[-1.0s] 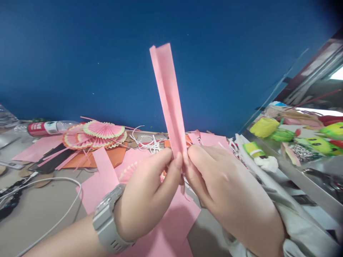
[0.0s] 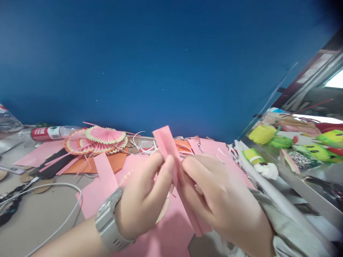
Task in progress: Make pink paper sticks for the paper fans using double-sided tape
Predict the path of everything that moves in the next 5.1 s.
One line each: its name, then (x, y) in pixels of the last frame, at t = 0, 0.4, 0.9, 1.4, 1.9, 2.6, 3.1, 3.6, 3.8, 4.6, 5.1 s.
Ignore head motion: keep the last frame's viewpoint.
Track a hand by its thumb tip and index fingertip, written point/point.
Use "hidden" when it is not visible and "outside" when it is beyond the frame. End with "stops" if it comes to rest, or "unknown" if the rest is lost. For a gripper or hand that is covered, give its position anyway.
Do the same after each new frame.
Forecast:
folded pink paper strip: (180, 180) (200, 211) (178, 193) (187, 175) (185, 174) (188, 172) (185, 169) (184, 167) (184, 163) (182, 160) (184, 165)
left hand: (170, 159)/(165, 181) (188, 190)/(188, 207) (187, 169)/(195, 185) (195, 182)/(193, 193) (199, 178)/(190, 193) (195, 175)/(190, 199) (192, 170)/(189, 193) (189, 169)/(189, 194) (188, 166)/(191, 192) (184, 161)/(184, 184) (183, 160)/(183, 188)
right hand: (183, 175)/(196, 194) (195, 165)/(199, 180) (187, 165)/(185, 162) (192, 171)/(188, 168) (191, 167)/(190, 169) (189, 163)/(192, 167) (188, 151)/(194, 166) (185, 151)/(196, 166) (188, 150)/(192, 167) (186, 150)/(188, 166) (184, 151)/(186, 163)

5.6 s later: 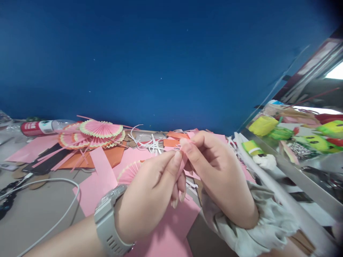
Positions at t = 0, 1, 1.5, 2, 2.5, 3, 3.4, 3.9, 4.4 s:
folded pink paper strip: (182, 161) (183, 154) (181, 152) (183, 154) (182, 159) (182, 163) (184, 157) (184, 154) (184, 154)
left hand: (181, 153)/(185, 188) (187, 157)/(184, 184) (184, 155)/(187, 178) (187, 158)/(191, 180) (190, 159)/(192, 178) (193, 161)/(197, 171) (191, 158)/(197, 175) (187, 156)/(194, 185) (187, 156)/(191, 182)
right hand: (183, 143)/(190, 158) (184, 141)/(191, 158) (192, 134)/(190, 157) (186, 141)/(192, 157) (181, 143)/(195, 163) (184, 148)/(192, 158) (189, 143)/(196, 161) (187, 143)/(191, 161) (187, 141)/(192, 158)

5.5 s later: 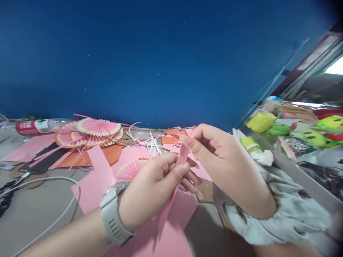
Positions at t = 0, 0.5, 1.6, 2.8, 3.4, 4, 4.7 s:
folded pink paper strip: (174, 187) (178, 184) (185, 165) (179, 160) (175, 157) (174, 152) (178, 152)
left hand: (193, 163)/(196, 174) (195, 165)/(199, 178) (194, 165)/(196, 184) (185, 159)/(184, 178) (183, 155)/(183, 175) (182, 153)/(180, 174) (184, 157)/(187, 180)
right hand: (185, 137)/(192, 152) (188, 134)/(195, 149) (193, 131)/(200, 145) (179, 145)/(187, 157) (176, 143)/(183, 154) (176, 143)/(182, 154) (175, 139)/(183, 156)

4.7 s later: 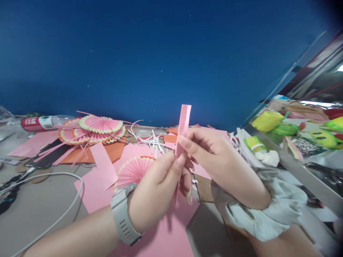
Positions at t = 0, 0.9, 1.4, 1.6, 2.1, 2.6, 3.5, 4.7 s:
folded pink paper strip: (181, 150) (180, 140) (178, 140) (180, 138) (182, 138) (182, 133) (183, 129) (191, 117)
left hand: (187, 155)/(190, 179) (184, 152)/(183, 174) (183, 152)/(184, 176) (181, 152)/(183, 172) (184, 154)/(186, 172) (185, 156)/(189, 177) (184, 157)/(182, 177) (180, 152)/(190, 171)

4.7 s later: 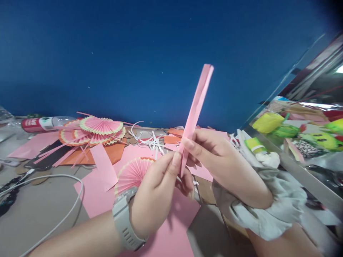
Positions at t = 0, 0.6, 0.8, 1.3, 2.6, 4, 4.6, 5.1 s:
folded pink paper strip: (193, 120) (188, 117) (190, 117) (190, 114) (201, 120) (153, 210) (159, 236) (164, 251)
left hand: (182, 155)/(192, 174) (191, 157)/(194, 175) (190, 158)/(193, 174) (186, 154)/(190, 171) (171, 148)/(170, 165) (127, 227)/(120, 252) (166, 211)/(172, 238) (178, 211)/(177, 232)
right hand: (181, 139)/(190, 156) (183, 137)/(192, 156) (183, 136)/(192, 157) (180, 139)/(186, 153) (164, 145)/(168, 162) (221, 157)/(230, 178) (176, 208)/(180, 225) (182, 209)/(181, 230)

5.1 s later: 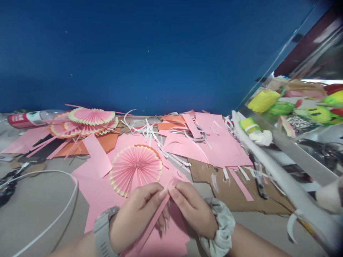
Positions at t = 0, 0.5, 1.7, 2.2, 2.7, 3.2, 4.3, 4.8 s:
folded pink paper strip: (153, 221) (157, 226) (160, 227) (153, 228) (155, 226) (163, 217) (177, 195) (194, 195)
left hand: (167, 188)/(166, 206) (161, 193)/(163, 211) (167, 194)/(170, 222) (168, 195)/(169, 210) (170, 201)/(166, 215) (172, 209)/(162, 219) (172, 211)/(161, 219) (170, 207)/(177, 227)
right hand: (170, 185)/(169, 203) (165, 197)/(173, 212) (165, 188)/(176, 201) (165, 185)/(176, 198) (166, 184)/(178, 196) (175, 172)/(188, 185) (195, 152)/(201, 165) (203, 143)/(206, 158)

